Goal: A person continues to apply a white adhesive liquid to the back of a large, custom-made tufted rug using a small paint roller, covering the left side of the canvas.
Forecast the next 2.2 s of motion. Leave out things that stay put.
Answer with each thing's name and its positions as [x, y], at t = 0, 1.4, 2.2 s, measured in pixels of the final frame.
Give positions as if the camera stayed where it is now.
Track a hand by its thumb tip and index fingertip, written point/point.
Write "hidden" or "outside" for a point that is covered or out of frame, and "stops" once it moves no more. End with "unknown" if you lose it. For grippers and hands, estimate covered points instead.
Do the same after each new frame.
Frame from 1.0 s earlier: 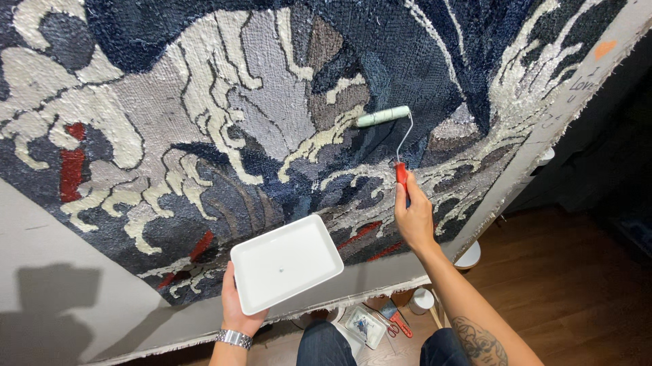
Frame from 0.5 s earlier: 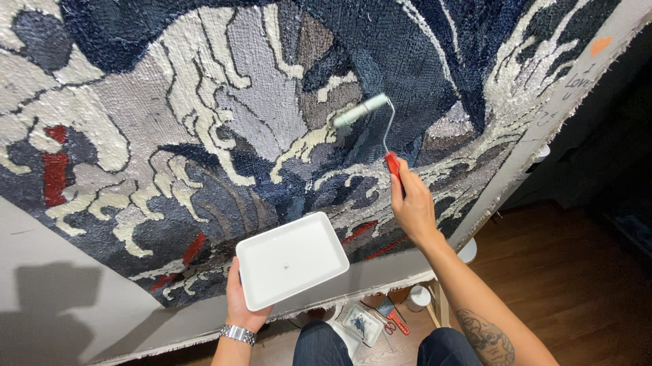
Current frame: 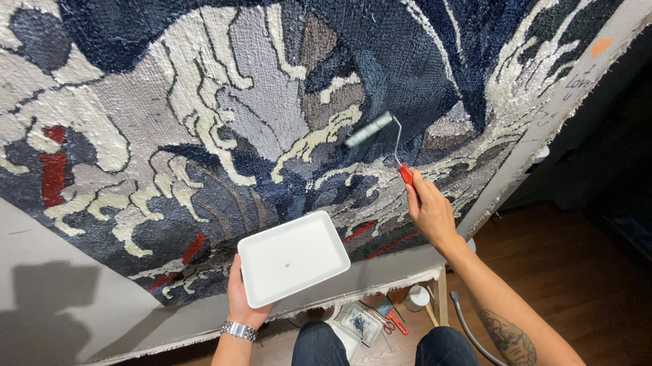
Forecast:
small paint roller with red handle: [387, 144] [361, 139] [355, 139]
right hand: [409, 188]/[410, 169] [393, 176]/[393, 155] [395, 171]/[392, 150]

